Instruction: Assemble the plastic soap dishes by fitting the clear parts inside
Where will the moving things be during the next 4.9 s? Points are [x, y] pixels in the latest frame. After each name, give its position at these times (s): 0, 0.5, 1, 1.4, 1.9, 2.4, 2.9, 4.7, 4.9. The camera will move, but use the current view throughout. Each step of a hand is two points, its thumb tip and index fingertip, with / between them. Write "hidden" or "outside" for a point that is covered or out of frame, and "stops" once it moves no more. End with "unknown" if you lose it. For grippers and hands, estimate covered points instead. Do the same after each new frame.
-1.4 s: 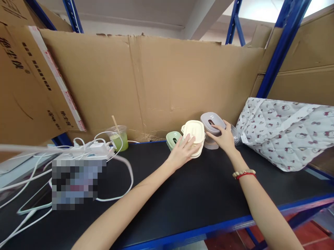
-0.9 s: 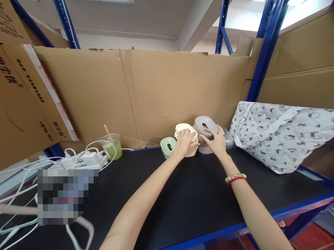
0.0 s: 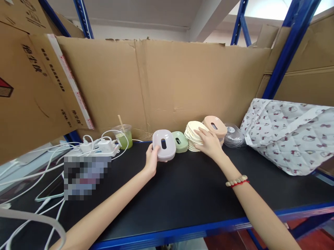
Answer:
lavender slotted soap dish: [164, 144] [156, 151] [160, 155] [158, 153] [158, 151] [155, 150] [161, 164] [164, 159] [164, 158]
small stack of cream trays: [196, 131] [196, 131] [193, 133] [199, 159] [196, 158] [193, 162] stops
cream soap dish tray: hidden hidden hidden [200, 155] [197, 154] [164, 149] [167, 145] [162, 158] [163, 156]
clear plastic lid with sticker: [233, 133] [233, 133] [233, 133] [233, 133] [233, 133] [233, 133] [233, 133] [235, 118] [175, 135]
left hand: [159, 146]/[160, 144] [151, 153]/[152, 150] [155, 156]/[156, 154] [152, 153]/[153, 154] [151, 153]/[161, 154] [154, 151]/[156, 149] [160, 153]/[157, 152] [153, 151]/[160, 152] [151, 147]/[162, 148]
right hand: [195, 143]/[192, 132] [201, 137]/[196, 131] [202, 141]/[192, 134] [213, 161]/[200, 159] [199, 166]/[194, 161] [161, 158]/[161, 154] [162, 161]/[165, 150] [203, 135]/[205, 123] [179, 150]/[180, 134]

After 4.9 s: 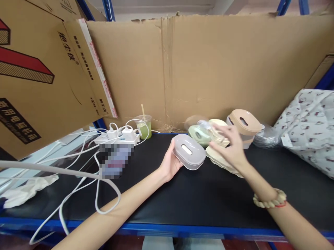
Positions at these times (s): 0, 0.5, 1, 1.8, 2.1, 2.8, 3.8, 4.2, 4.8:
lavender slotted soap dish: [188, 151] [194, 157] [200, 161] [189, 165] [188, 158] [193, 160] [199, 164] [186, 144] [178, 135]
clear plastic lid with sticker: [202, 128] [192, 154] [197, 161] [187, 162] [188, 155] [193, 157] [194, 161] [183, 142] [177, 133]
left hand: [175, 139]/[186, 141] [190, 151]/[187, 145] [196, 156]/[189, 145] [181, 149]/[177, 141] [173, 137]/[181, 142] [183, 141]/[188, 147] [203, 185]/[205, 160] [187, 157]/[186, 150] [179, 151]/[179, 142]
right hand: [207, 145]/[208, 128] [195, 151]/[195, 138] [194, 156]/[195, 140] [184, 161]/[188, 148] [193, 150]/[192, 139] [193, 149]/[190, 139] [194, 155]/[188, 150] [235, 130]/[228, 126] [264, 129]/[264, 122]

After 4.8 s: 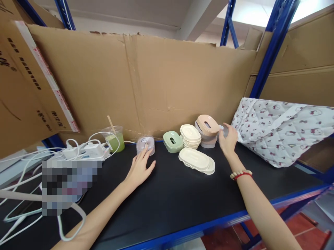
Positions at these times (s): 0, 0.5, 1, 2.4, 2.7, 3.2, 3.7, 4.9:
pink slotted soap dish: [208, 124] [207, 124] [154, 152] [159, 162] [160, 166] [160, 169] [165, 169] [165, 159]
cream soap dish tray: hidden [196, 158] [196, 158] [181, 149] [164, 160] [159, 169] [165, 167] [164, 160]
clear plastic lid with sticker: [225, 131] [225, 131] [225, 131] [225, 131] [225, 131] [225, 131] [225, 131] [179, 131]
left hand: [153, 160]/[153, 150] [164, 168]/[167, 164] [154, 152]/[157, 152] [147, 157]/[157, 156] [153, 154]/[158, 156] [160, 161]/[156, 161] [161, 164]/[166, 165] [156, 155]/[160, 152]
right hand: [220, 130]/[220, 124] [207, 132]/[204, 130] [164, 170]/[161, 168] [184, 141]/[185, 134] [170, 150]/[162, 151] [162, 169]/[165, 156] [176, 146]/[174, 139] [183, 141]/[187, 128]

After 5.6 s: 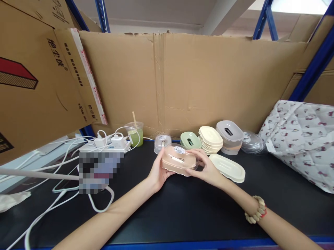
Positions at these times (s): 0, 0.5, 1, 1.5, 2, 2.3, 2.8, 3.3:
pink slotted soap dish: [179, 161] [180, 163] [182, 163] [186, 161] [186, 160] [182, 159] [190, 176] [173, 148]
cream soap dish tray: [178, 162] [180, 163] [182, 163] [186, 162] [186, 160] [182, 160] [190, 176] [172, 148]
clear plastic lid with sticker: [180, 158] [181, 160] [182, 160] [186, 159] [186, 157] [182, 157] [190, 173] [174, 145]
left hand: [164, 148]/[175, 151] [166, 152]/[176, 152] [166, 152]/[177, 154] [177, 152]/[179, 151] [171, 149]/[180, 150] [175, 150]/[178, 152] [182, 157]/[184, 159] [164, 140]/[165, 140]
right hand: [186, 171]/[184, 153] [188, 174]/[183, 154] [190, 156]/[184, 153] [194, 156]/[188, 150] [199, 147]/[187, 147] [191, 161]/[186, 148] [191, 158]/[183, 154] [190, 158]/[187, 150]

